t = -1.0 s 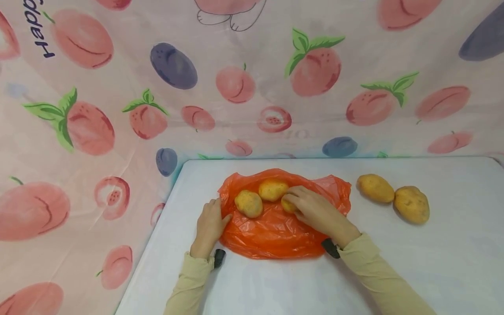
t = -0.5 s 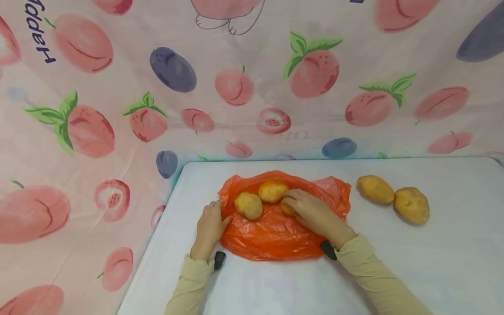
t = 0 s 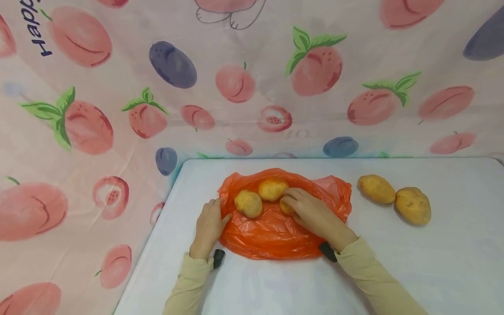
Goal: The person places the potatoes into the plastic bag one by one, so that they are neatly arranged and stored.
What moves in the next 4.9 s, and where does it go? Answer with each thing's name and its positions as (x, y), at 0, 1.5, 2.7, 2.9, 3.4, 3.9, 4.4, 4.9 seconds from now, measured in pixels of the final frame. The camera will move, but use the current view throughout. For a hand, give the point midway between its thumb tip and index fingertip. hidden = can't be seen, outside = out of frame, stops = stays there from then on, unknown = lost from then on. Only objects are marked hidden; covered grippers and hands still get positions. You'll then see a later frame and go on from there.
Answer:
smooth oblong yellow potato: (376, 189) (376, 189) hidden hidden hidden (370, 189) (370, 188) (367, 183)
right hand: (287, 208) (327, 201) (352, 188) (354, 188) (356, 189) (356, 189) (359, 187) (357, 184)

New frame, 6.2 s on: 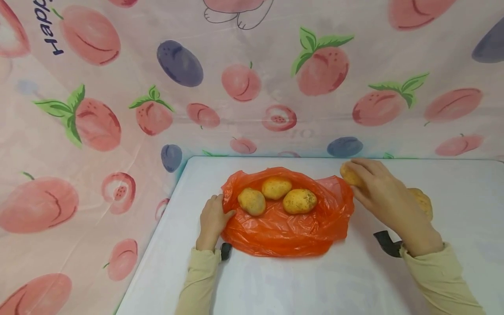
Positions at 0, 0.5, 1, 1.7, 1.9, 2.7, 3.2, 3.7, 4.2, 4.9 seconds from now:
smooth oblong yellow potato: (357, 176) (344, 180) (329, 188) (310, 198) (306, 202) (299, 217) (300, 223) stops
right hand: (349, 179) (336, 182) (321, 189) (303, 200) (298, 203) (291, 220) (292, 226) (292, 226) (300, 225) (316, 219)

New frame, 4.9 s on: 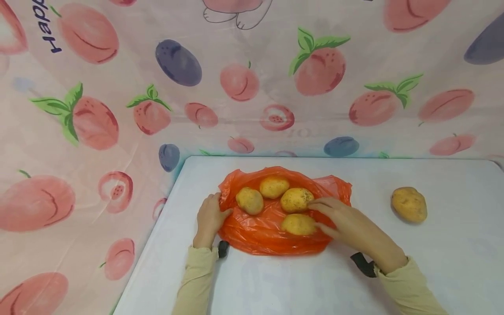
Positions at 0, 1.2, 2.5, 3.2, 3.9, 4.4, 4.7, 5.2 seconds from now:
large lumpy yellow potato: (409, 204) (409, 204) (409, 204) (407, 202) (406, 202) (404, 200) (396, 197) (380, 192)
right hand: (313, 218) (348, 208) (386, 198) (395, 202) (397, 202) (394, 200) (386, 199) (370, 195)

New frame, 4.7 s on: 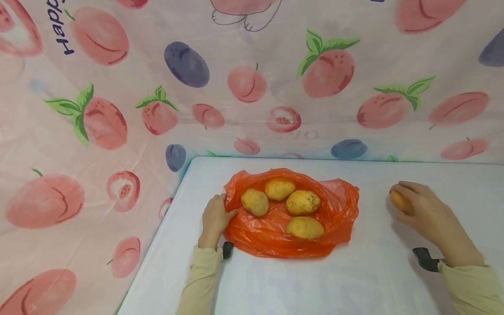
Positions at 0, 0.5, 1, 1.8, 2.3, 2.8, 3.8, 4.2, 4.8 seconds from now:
large lumpy yellow potato: (406, 202) (388, 197) (379, 195) (363, 190) (349, 192) (327, 195) (296, 206) (286, 208) (280, 210)
right hand: (395, 203) (378, 199) (370, 195) (353, 191) (341, 193) (321, 196) (289, 206) (281, 208) (273, 209)

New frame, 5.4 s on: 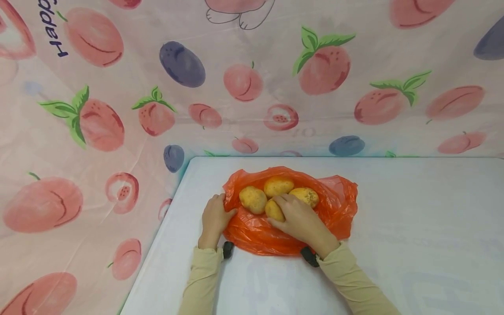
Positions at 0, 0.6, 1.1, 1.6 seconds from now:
large lumpy yellow potato: (278, 211) (277, 213) (272, 217) (268, 220)

